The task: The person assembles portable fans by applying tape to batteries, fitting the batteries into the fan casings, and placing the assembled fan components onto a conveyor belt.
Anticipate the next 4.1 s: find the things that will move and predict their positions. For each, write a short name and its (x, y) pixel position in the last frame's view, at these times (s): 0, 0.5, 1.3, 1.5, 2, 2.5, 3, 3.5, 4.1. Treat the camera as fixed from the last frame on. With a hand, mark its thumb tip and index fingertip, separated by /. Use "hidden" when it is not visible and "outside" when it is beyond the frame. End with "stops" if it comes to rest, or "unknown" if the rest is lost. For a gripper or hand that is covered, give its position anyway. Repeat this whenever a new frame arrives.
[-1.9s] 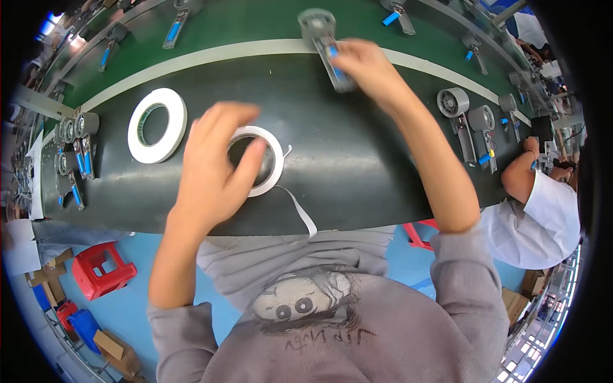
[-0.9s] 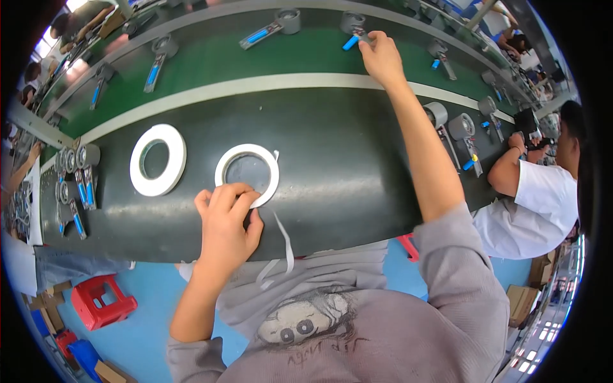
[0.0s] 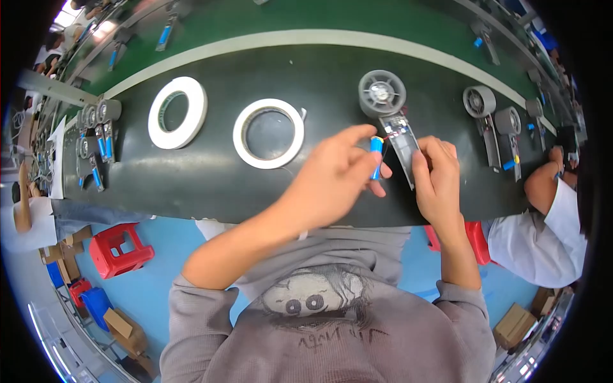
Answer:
white tape roll with loose strip: (269, 133) (269, 133) (296, 150) (321, 159) (310, 189) (284, 170) (276, 158) stops
gray fan casing with blue battery: (391, 120) (380, 133) (373, 125) (372, 124) (371, 129) (379, 140) (388, 148) (383, 151) (332, 11)
left hand: (378, 156)/(373, 135) (366, 164)/(343, 120) (287, 193)/(291, 175) (312, 204)/(318, 187) (324, 227)/(334, 207) (307, 209)/(308, 187) (389, 135)/(382, 95) (395, 128)/(391, 82) (332, 111)/(321, 61)
right hand: (414, 156)/(413, 155) (385, 192)/(383, 177) (369, 183)/(367, 136) (371, 182)/(368, 135) (368, 180)/(378, 138) (388, 178)/(388, 138) (399, 200)/(394, 166) (399, 192)/(403, 149) (352, 14)/(355, 8)

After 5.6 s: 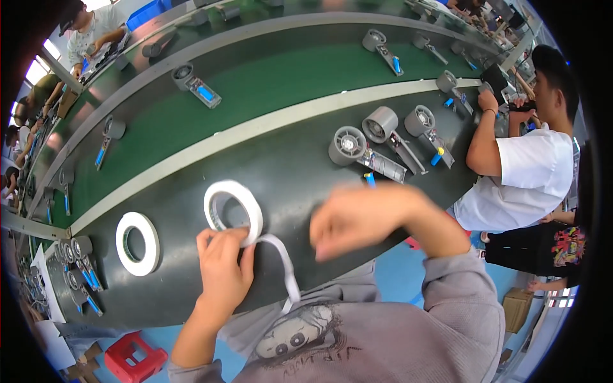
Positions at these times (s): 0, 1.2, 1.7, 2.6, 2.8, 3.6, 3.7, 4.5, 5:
white tape roll with loose strip: (233, 213) (209, 245) (213, 249) (213, 249) (213, 249) (263, 247) (264, 249) (249, 269) (249, 269)
gray fan casing with blue battery: (383, 51) (270, 207) (285, 231) (289, 243) (282, 237) (282, 226) (282, 226) (283, 233) (287, 227)
left hand: (248, 249)/(246, 238) (223, 276)/(218, 264) (299, 250)/(298, 250) (303, 246)/(301, 259) (299, 254)/(300, 260) (275, 281)/(273, 270) (278, 282)/(276, 270) (304, 201)/(287, 163) (305, 204)/(295, 169)
right hand: (318, 224)/(320, 221) (314, 215)/(325, 209) (304, 246)/(302, 245) (317, 259)/(299, 231) (313, 260)/(297, 226) (304, 260)/(293, 221) (305, 258)/(294, 223) (328, 258)/(312, 223) (330, 243)/(312, 223)

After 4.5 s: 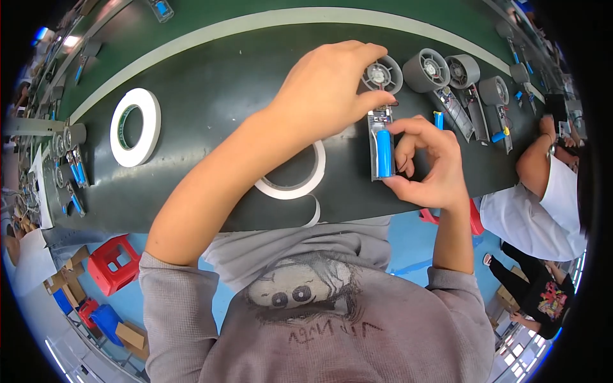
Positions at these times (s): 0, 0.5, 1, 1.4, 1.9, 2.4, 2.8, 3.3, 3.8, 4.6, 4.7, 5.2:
white tape roll with loose strip: (288, 165) (288, 165) (288, 165) (288, 165) (267, 108) (269, 130) (269, 129) (269, 129) (274, 129) (309, 178) (293, 173) (272, 148)
gray fan casing with blue battery: (439, 91) (439, 91) (439, 91) (439, 91) (439, 91) (445, 97) (411, 115) (397, 124) (400, 119) (388, 119) (389, 121) (397, 126)
gray fan casing with blue battery: (381, 113) (383, 119) (392, 112) outside outside stops
left hand: (388, 100)/(382, 51) (383, 107)/(386, 63) (394, 97)/(397, 51) (307, 122)/(303, 84) (280, 159)/(274, 146) (276, 178)/(286, 155) (399, 141)/(395, 120) (396, 137)/(384, 133) (280, 164)/(285, 149) (332, 219)/(337, 202) (314, 215)/(317, 197) (404, 117)/(399, 73)
right hand: (390, 180)/(389, 130) (387, 167)/(380, 134) (387, 144)/(394, 117) (324, 3)/(336, 4) (312, 129)/(307, 147) (459, 127)/(465, 105) (415, 132)/(407, 120) (406, 180)/(411, 128) (370, 187)/(374, 139) (372, 164)/(385, 120) (383, 164)/(391, 118) (399, 188)/(399, 147)

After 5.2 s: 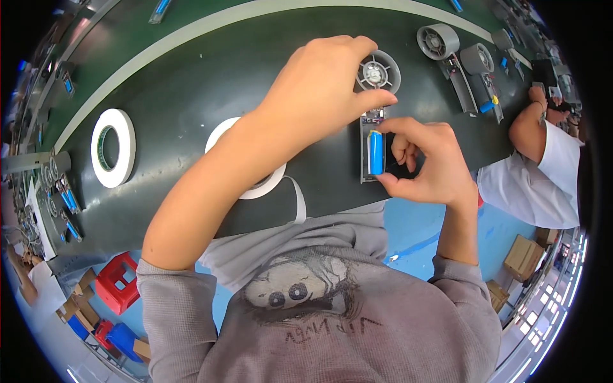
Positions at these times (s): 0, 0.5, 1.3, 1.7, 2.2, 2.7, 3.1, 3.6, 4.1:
white tape roll with loose strip: (245, 158) (245, 158) (232, 162) (206, 121) (207, 126) (211, 134) (214, 149) (220, 152) (220, 152)
gray fan casing with blue battery: (374, 111) (365, 112) outside stops
gray fan casing with blue battery: hidden hidden hidden hidden outside outside (324, 56) (324, 118) (336, 128)
left hand: (383, 99)/(370, 51) (373, 101)/(363, 55) (230, 233)/(221, 212) (221, 178)/(203, 165) (228, 164)/(220, 149) (233, 170)/(225, 159) (245, 187)/(236, 166) (335, 140)/(336, 139) (341, 148)/(331, 159)
right hand: (388, 179)/(381, 133) (387, 153)/(396, 101) outside (249, 180)/(258, 205) outside (384, 3)/outside (349, 118)/(372, 125) (346, 133)/(345, 127) (344, 184)/(333, 132)

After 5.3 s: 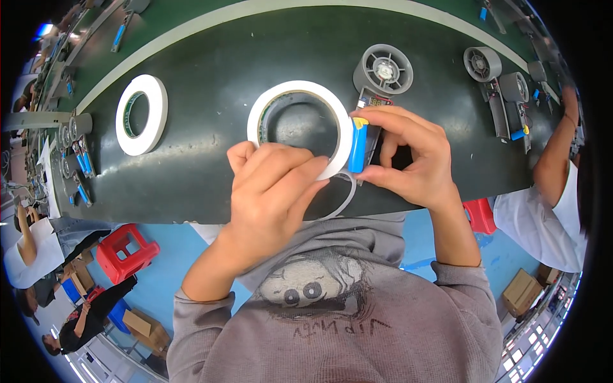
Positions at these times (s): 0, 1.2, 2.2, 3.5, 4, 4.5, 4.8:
white tape roll with loose strip: (300, 131) (255, 146) stops
gray fan casing with blue battery: (376, 99) (391, 113) (392, 112) outside stops
gray fan casing with blue battery: hidden hidden hidden (453, 63) (485, 79) (495, 93) (495, 93)
gray fan casing with blue battery: (516, 12) (516, 12) (516, 12) (516, 12) (516, 12) outside outside
left hand: (320, 181)/(319, 160) (393, 88)/(394, 47) (396, 90)/(396, 44) unknown
right hand: (357, 175)/(361, 117) (404, 178)/(410, 131) (390, 148)/(393, 120) (461, 100)/(474, 65) (491, 101)/(507, 85) outside outside

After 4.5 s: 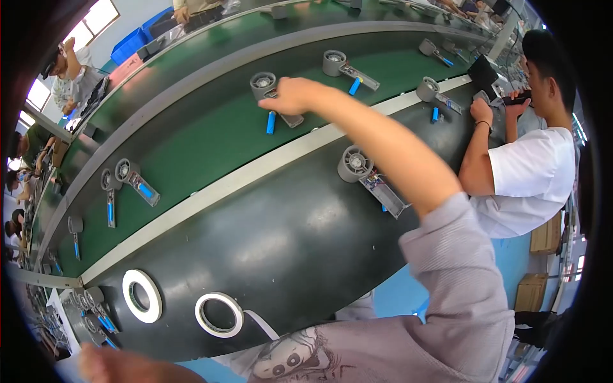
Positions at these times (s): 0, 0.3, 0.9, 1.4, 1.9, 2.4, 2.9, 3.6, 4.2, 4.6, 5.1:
white tape roll with loose strip: (219, 315) (219, 315) (217, 291) (206, 282) (181, 280) (193, 298) (208, 297) (206, 305) stops
gray fan casing with blue battery: (273, 97) (257, 108) (332, 204) (354, 195) stops
gray fan casing with blue battery: (347, 70) (347, 70) (347, 70) (347, 70) (347, 70) (347, 70) (310, 80) (225, 178) (276, 222) (277, 222) (283, 225)
right hand: (266, 109)/(282, 88) (267, 123)/(275, 105) (338, 228)/(339, 202) (264, 345)/(265, 350) (302, 352)/(310, 349) (281, 313)/(271, 297) (322, 116)/(323, 106) (258, 217)/(256, 215) (284, 275)/(278, 262) (278, 309)/(275, 309) (285, 315)/(263, 292)

